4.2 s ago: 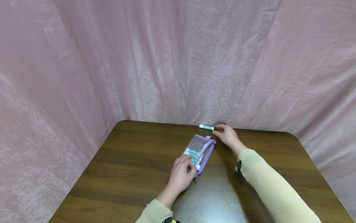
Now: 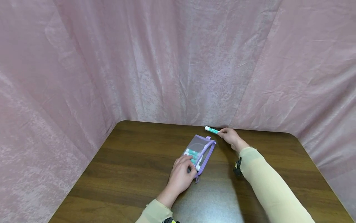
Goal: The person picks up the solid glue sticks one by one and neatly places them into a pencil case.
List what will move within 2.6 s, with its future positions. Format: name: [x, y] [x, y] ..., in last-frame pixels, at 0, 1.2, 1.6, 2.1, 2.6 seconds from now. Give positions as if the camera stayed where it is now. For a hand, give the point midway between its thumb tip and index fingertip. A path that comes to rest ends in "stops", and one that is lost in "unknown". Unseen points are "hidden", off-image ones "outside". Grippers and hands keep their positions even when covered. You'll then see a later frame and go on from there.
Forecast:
green and white glue stick: [212, 131] [212, 134] [212, 136] stops
right hand: [217, 134] [217, 137] [216, 139] stops

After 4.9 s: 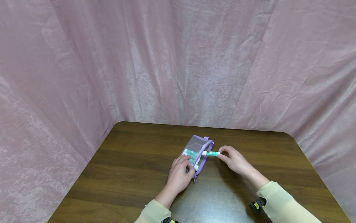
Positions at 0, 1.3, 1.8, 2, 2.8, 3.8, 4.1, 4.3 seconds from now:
green and white glue stick: [211, 154] [207, 152] [206, 152] [204, 152] [201, 151] stops
right hand: [216, 154] [212, 153] [211, 153] [210, 153] [206, 153] stops

